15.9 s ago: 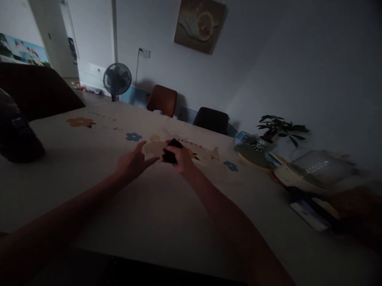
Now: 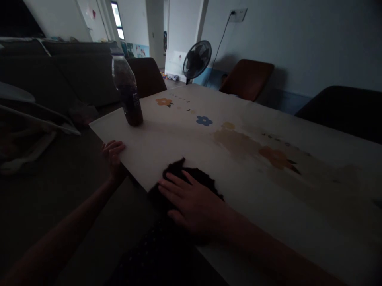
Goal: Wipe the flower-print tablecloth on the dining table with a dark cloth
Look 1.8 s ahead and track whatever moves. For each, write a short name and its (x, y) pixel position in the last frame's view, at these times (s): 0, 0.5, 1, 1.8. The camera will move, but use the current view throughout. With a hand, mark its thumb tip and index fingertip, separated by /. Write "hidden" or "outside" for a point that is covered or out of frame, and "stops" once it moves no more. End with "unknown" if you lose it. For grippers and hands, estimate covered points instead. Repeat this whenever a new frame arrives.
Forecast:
dark cloth: (186, 189) hidden hidden (185, 157)
left hand: (113, 155)/(123, 148) (113, 154)/(122, 147) (136, 182)/(142, 170) (138, 186)/(143, 172)

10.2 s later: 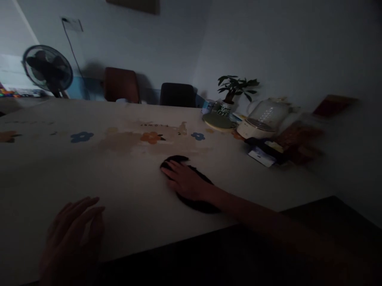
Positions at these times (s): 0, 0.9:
dark cloth: (190, 184) (112, 195)
left hand: (101, 216)/(103, 209) (84, 215)/(87, 208)
right hand: (166, 181)/(161, 168) (89, 209)/(76, 198)

